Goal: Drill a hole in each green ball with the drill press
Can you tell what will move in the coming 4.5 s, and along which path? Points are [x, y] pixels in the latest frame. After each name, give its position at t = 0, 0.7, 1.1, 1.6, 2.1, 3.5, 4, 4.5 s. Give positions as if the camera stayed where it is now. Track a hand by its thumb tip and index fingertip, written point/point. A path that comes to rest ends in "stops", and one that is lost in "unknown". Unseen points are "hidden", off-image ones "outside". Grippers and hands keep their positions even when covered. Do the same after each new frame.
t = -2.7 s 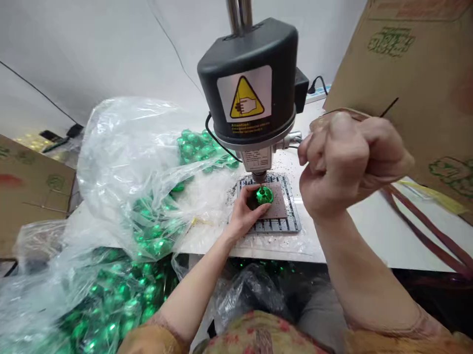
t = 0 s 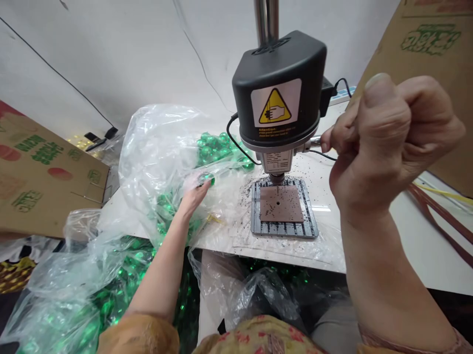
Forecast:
shiny green ball: [208, 180] [270, 194] [279, 198] [280, 198] [279, 198] [290, 279] hidden hidden
left hand: [212, 178]/[210, 176] [276, 197]/[267, 185] [285, 206]/[275, 188] [286, 205]/[277, 188] [285, 206]/[277, 188] [287, 301]/[301, 294] [208, 185]/[210, 182] unknown
right hand: [373, 81]/[362, 142] [371, 82]/[369, 141] [377, 77]/[370, 141] [363, 123]/[359, 173] [348, 143]/[360, 185] [370, 60]/[375, 129] [373, 71]/[364, 132] [372, 73]/[366, 136]

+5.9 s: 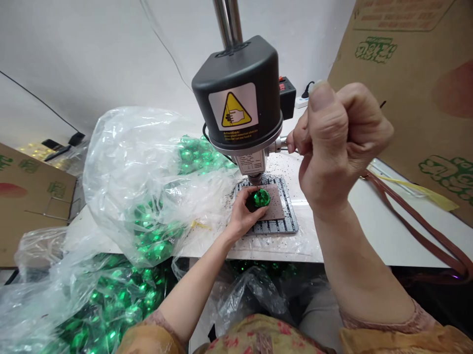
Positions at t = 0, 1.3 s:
right hand: [317, 83]/[325, 141] [302, 157]/[319, 188]

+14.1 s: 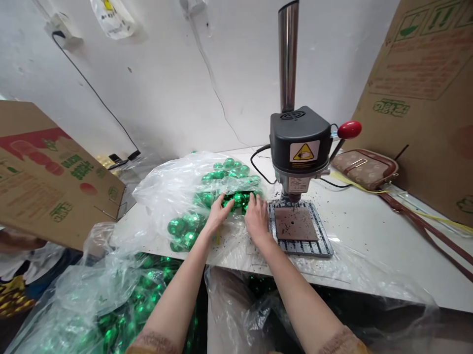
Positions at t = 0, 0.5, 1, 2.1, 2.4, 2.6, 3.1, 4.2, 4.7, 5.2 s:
shiny green ball: [228, 202] [251, 226] [277, 212] [294, 216] [294, 216] [295, 216] [295, 217] [295, 216] [287, 221] hidden
drill press lever with red knob: [339, 145] [339, 145] [339, 145] [336, 154] [335, 156] [335, 164] [334, 171] [334, 177] [333, 169] [331, 171]
left hand: [234, 199]/[230, 194] [244, 214]/[250, 215] [278, 208]/[272, 204] [301, 224]/[291, 209] [300, 224]/[291, 208] [301, 224]/[291, 209] [301, 225]/[291, 209] [301, 225]/[291, 210] [294, 232]/[282, 217] unknown
right hand: [241, 206]/[247, 197] [342, 220]/[330, 215] outside unknown

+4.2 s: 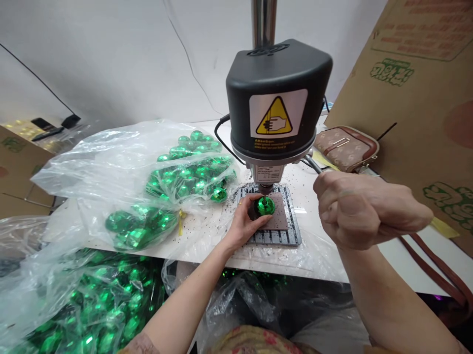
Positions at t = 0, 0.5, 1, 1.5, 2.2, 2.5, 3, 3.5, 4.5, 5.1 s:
shiny green ball: [265, 206] [255, 213] hidden hidden hidden hidden hidden hidden hidden hidden
shiny green ball: [219, 194] [219, 194] [219, 194] [220, 195] [240, 203] [254, 204] [257, 204] [265, 205] stops
drill press lever with red knob: [315, 166] [318, 157] [315, 162] [317, 158] [321, 157] [322, 156] [327, 156] [323, 156] [318, 161] [316, 164]
left hand: [271, 216]/[262, 199] [262, 226]/[250, 209] unknown
right hand: [326, 195]/[344, 225] [369, 72]/[351, 153] unknown

